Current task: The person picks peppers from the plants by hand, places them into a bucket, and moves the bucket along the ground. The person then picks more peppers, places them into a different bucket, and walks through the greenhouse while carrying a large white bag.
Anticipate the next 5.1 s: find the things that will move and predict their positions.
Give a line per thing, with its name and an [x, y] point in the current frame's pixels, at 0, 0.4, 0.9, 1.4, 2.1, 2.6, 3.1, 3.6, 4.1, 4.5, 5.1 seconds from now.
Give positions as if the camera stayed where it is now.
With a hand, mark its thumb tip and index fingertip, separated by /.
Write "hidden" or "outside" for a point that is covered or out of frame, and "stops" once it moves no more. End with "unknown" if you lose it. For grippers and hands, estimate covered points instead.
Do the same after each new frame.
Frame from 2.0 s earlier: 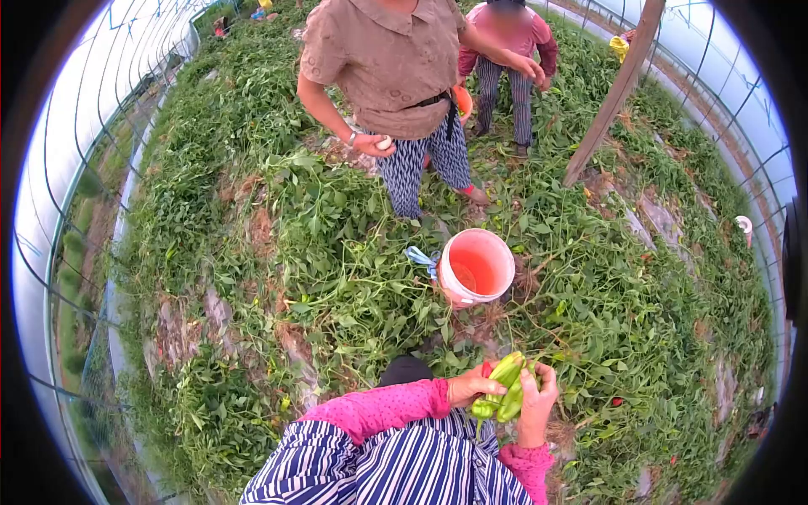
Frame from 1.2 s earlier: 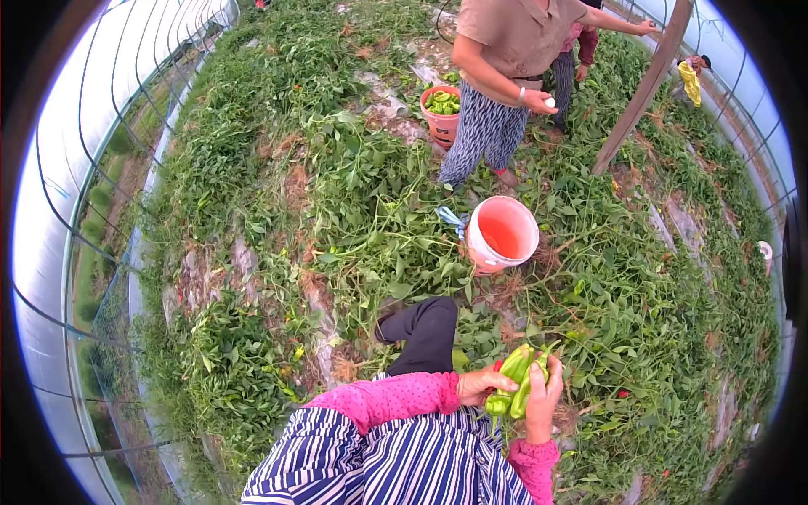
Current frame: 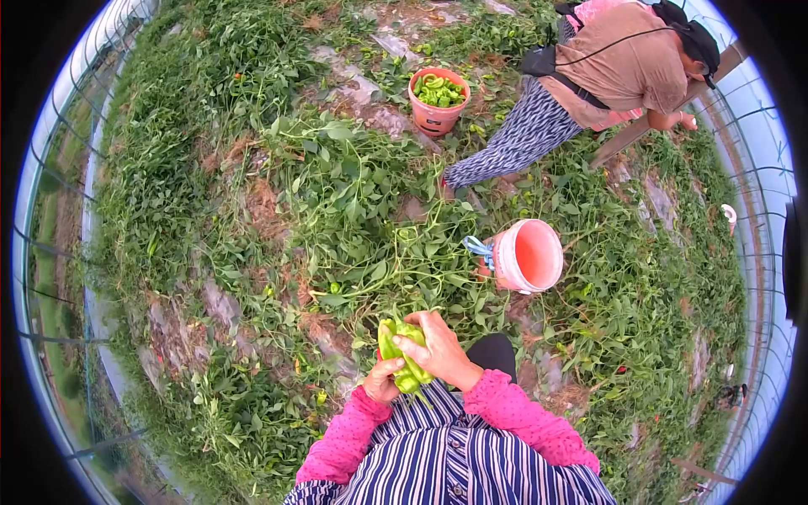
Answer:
bunch of green peppers with one red: [403, 353] [380, 329] [350, 230] [337, 187] [359, 120] [317, 57] [315, 34] [358, 29] [413, 20] [425, 46] [422, 50]
left hand: [402, 360]/[412, 339] [377, 335]/[386, 313] [347, 234]/[356, 223] [336, 185]/[341, 179] [358, 114]/[369, 117] [315, 51]/[326, 58] [313, 29]/[325, 35] [358, 21]/[366, 27] [409, 8]/[418, 17] [425, 27]/[428, 33] [429, 37]/[433, 43]
right hand: [400, 340]/[413, 320] [373, 312]/[388, 296] [341, 200]/[353, 199] [334, 153]/[344, 157] [362, 94]/[373, 100] [321, 38]/[330, 45] [319, 19]/[335, 25] [361, 18]/[378, 27] [435, 15]/[437, 21] [453, 51]/[447, 55] [437, 51]/[434, 56]

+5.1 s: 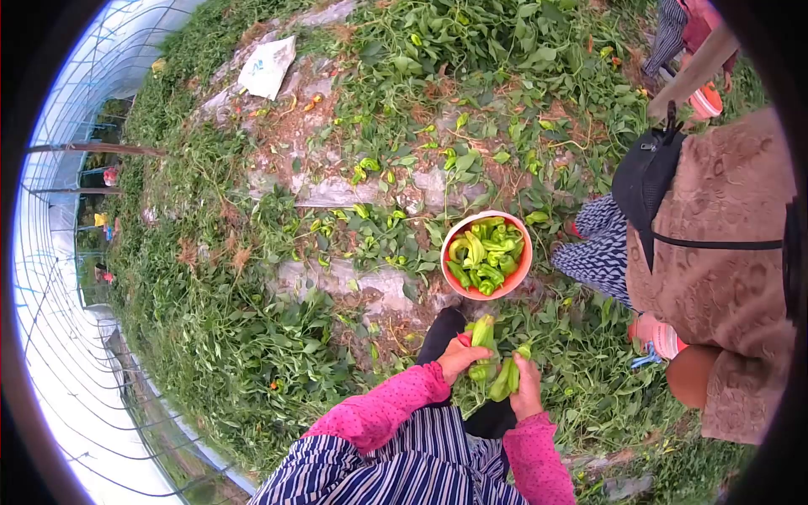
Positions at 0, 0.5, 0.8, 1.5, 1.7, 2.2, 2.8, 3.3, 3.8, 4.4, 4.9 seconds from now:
bunch of green peppers with one red: [494, 361] [481, 268] [483, 250] [487, 257] stops
left hand: [490, 353]/[490, 332] [466, 266]/[459, 257] [475, 268]/[461, 245] [440, 240]/[443, 245] [450, 224]/[456, 232] [494, 208]/[489, 211] [499, 214]/[498, 208] [497, 218]/[499, 208] [493, 210]/[490, 208] [396, 291]/[392, 293] [407, 444]/[403, 441]
right hand: [519, 355]/[517, 354] [498, 264]/[504, 268] [489, 256]/[505, 249] [535, 260]/[540, 263] [537, 258]/[533, 268] [540, 262]/[531, 272] [536, 304]/[526, 311] [515, 342]/[505, 348] [515, 320]/[511, 329] [510, 361]/[504, 366] [548, 377]/[544, 376]

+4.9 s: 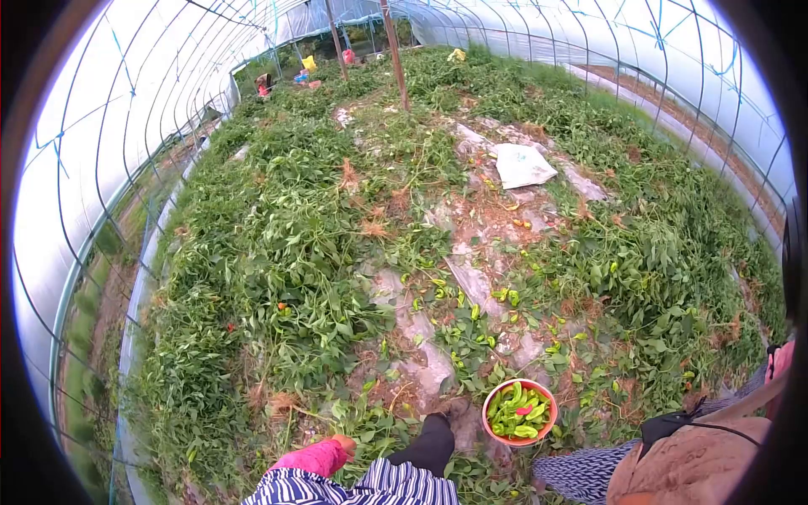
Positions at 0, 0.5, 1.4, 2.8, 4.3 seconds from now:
left hand: [355, 455]/[353, 450] [373, 371]/[374, 371] [383, 291]/[382, 296] [456, 165]/[451, 171] [522, 133]/[520, 135]
right hand: [505, 503]/[499, 502] [494, 423]/[487, 426] [528, 385]/[525, 387] [558, 227]/[556, 231] [553, 183]/[551, 183]

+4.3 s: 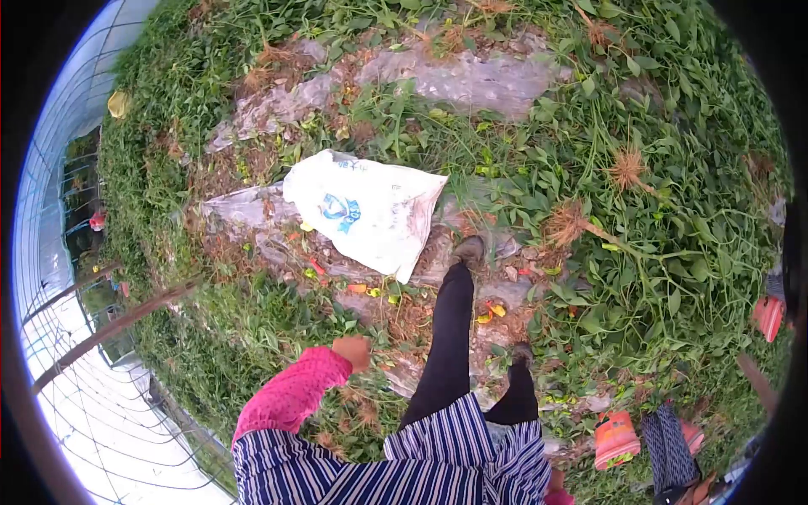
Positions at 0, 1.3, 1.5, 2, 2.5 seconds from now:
large white bag with blue print: [366, 211] [443, 278] [555, 321] [704, 439] [727, 467]
left hand: [368, 360]/[365, 350] [439, 292]/[452, 269] [587, 367]/[601, 343] unknown
right hand: [560, 461]/[558, 464] [482, 467]/[483, 467] [517, 479]/[513, 476] [549, 480]/[543, 477] [569, 471]/[564, 469]

